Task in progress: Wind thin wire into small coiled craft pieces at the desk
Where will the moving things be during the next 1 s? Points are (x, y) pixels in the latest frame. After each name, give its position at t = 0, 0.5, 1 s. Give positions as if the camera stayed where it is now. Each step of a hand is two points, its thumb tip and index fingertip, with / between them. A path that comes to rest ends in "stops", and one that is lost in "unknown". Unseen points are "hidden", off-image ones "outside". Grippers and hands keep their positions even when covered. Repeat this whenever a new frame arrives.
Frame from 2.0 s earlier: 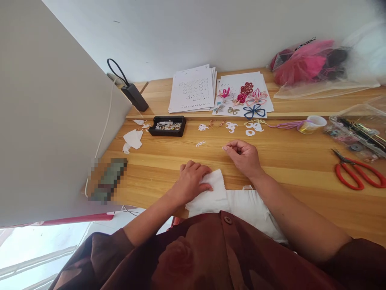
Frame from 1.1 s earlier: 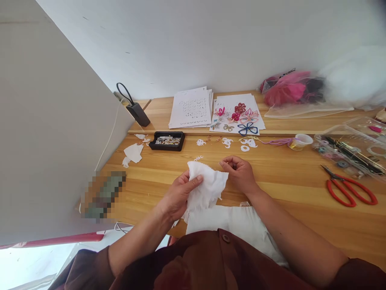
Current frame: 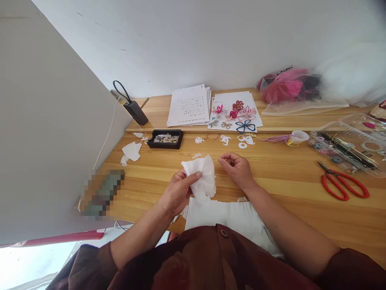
left hand: (204, 172)/(202, 168) (201, 182)/(197, 178) (201, 174)/(201, 174)

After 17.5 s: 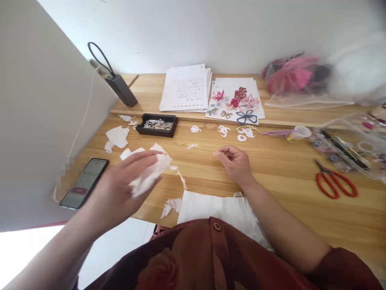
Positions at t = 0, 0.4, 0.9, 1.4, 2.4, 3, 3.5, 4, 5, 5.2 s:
white tissue: hidden (150, 170) (130, 145) (126, 128) hidden (131, 137) stops
black rectangular tray of small parts: (158, 125) (158, 125) (158, 125) (158, 125) (158, 125) (158, 120) (138, 122) (141, 122) (149, 124) (149, 124)

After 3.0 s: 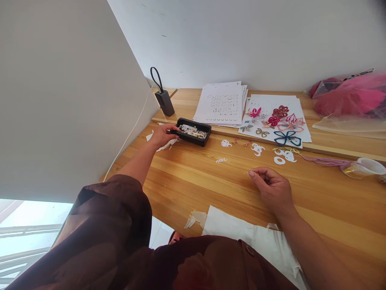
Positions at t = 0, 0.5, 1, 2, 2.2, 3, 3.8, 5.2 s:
black rectangular tray of small parts: (193, 131) (175, 131) (178, 132) (184, 134) stops
left hand: (180, 137)/(180, 132) (164, 139)/(162, 135) unknown

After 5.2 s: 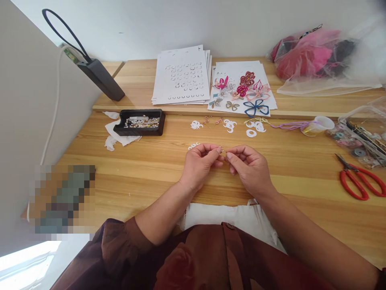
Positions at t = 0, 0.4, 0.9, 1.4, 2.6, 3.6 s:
small thin gold wire piece: (224, 153) (223, 154) (223, 153) (224, 152) (232, 159) (223, 156)
left hand: (225, 148)/(220, 151) (224, 148)/(218, 151) (225, 151)/(222, 152) (226, 151)/(222, 152) (235, 159)/(229, 161) (224, 151)/(221, 152)

